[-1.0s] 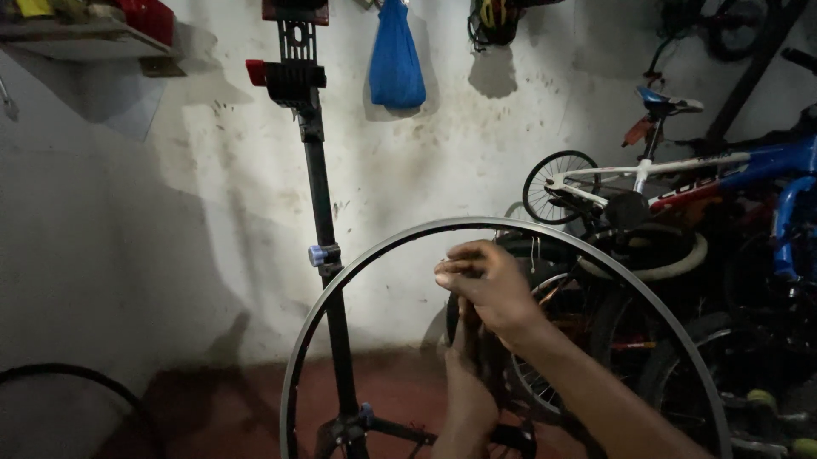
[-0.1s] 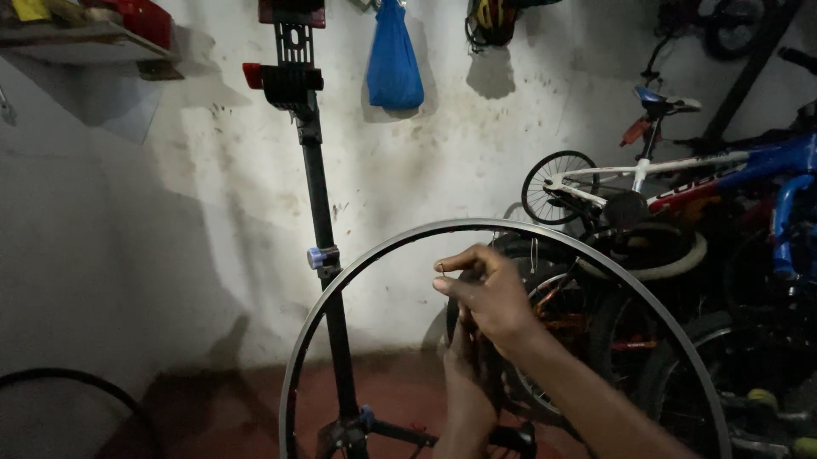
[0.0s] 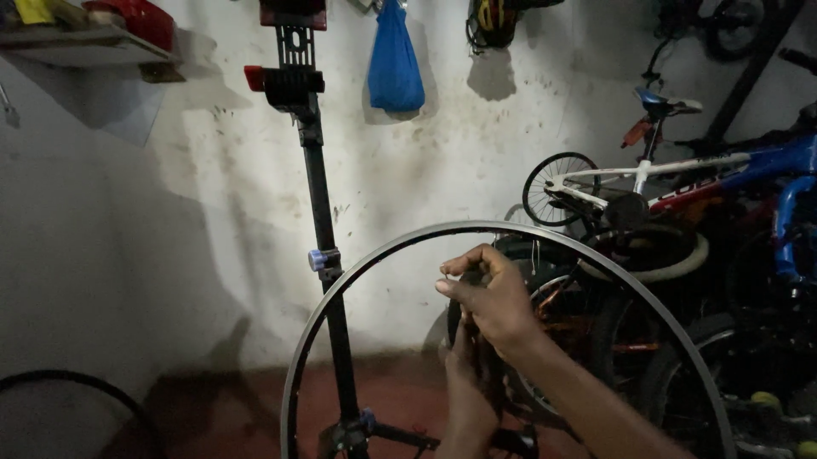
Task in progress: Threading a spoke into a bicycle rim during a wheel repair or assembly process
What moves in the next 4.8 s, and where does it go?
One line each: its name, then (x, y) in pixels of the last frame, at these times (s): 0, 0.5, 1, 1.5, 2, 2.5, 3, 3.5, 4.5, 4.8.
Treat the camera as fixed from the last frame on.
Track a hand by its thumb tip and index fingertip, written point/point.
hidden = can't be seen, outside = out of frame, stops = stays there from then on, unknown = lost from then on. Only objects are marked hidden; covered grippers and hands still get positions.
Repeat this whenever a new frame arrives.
silver bicycle wheel rim: (492, 227) (483, 226) (483, 223) (487, 231) (484, 229) (478, 229) (474, 230) stops
thin metal spoke: hidden (447, 302) (435, 340) (386, 375) (430, 341) (452, 289) (450, 294) (445, 288) (451, 287) (455, 287)
small metal spoke nipple: (446, 274) (507, 211) hidden hidden hidden hidden hidden hidden hidden hidden
left hand: (482, 338)/(471, 302) (495, 329)/(489, 331) (486, 360)/(491, 362) (445, 376)/(437, 360) (429, 309)/(434, 325) (441, 249)/(446, 248) (445, 247)/(446, 250) (438, 248)/(434, 251) (440, 249)/(452, 250) (440, 244)/(457, 246)
right hand: (441, 282)/(458, 276) (517, 198)/(517, 193) (504, 230)/(525, 234) (470, 234)/(501, 240) (470, 228)/(493, 234) (467, 224)/(486, 229) (469, 219)/(486, 230) (430, 222)/(445, 236) stops

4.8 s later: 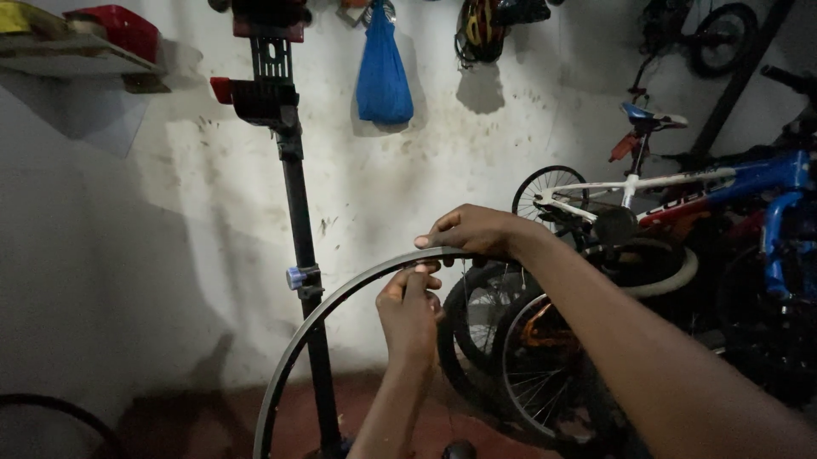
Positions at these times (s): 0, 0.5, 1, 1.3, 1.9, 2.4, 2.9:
thin metal spoke: (437, 312) (432, 303) (424, 302) (423, 305) (424, 305) (429, 305) (428, 299)
left hand: (421, 266)/(439, 268) (436, 311)/(449, 310) (391, 241)/(437, 281) (404, 252)/(430, 275) (402, 251)/(428, 274) (405, 250)/(432, 275) (404, 255)/(421, 273)
right hand: (413, 244)/(432, 256) (415, 234)/(423, 250) (418, 237)/(425, 245) (415, 232)/(421, 238) (417, 233)/(410, 226) (416, 233)/(409, 227) (415, 234)/(414, 235)

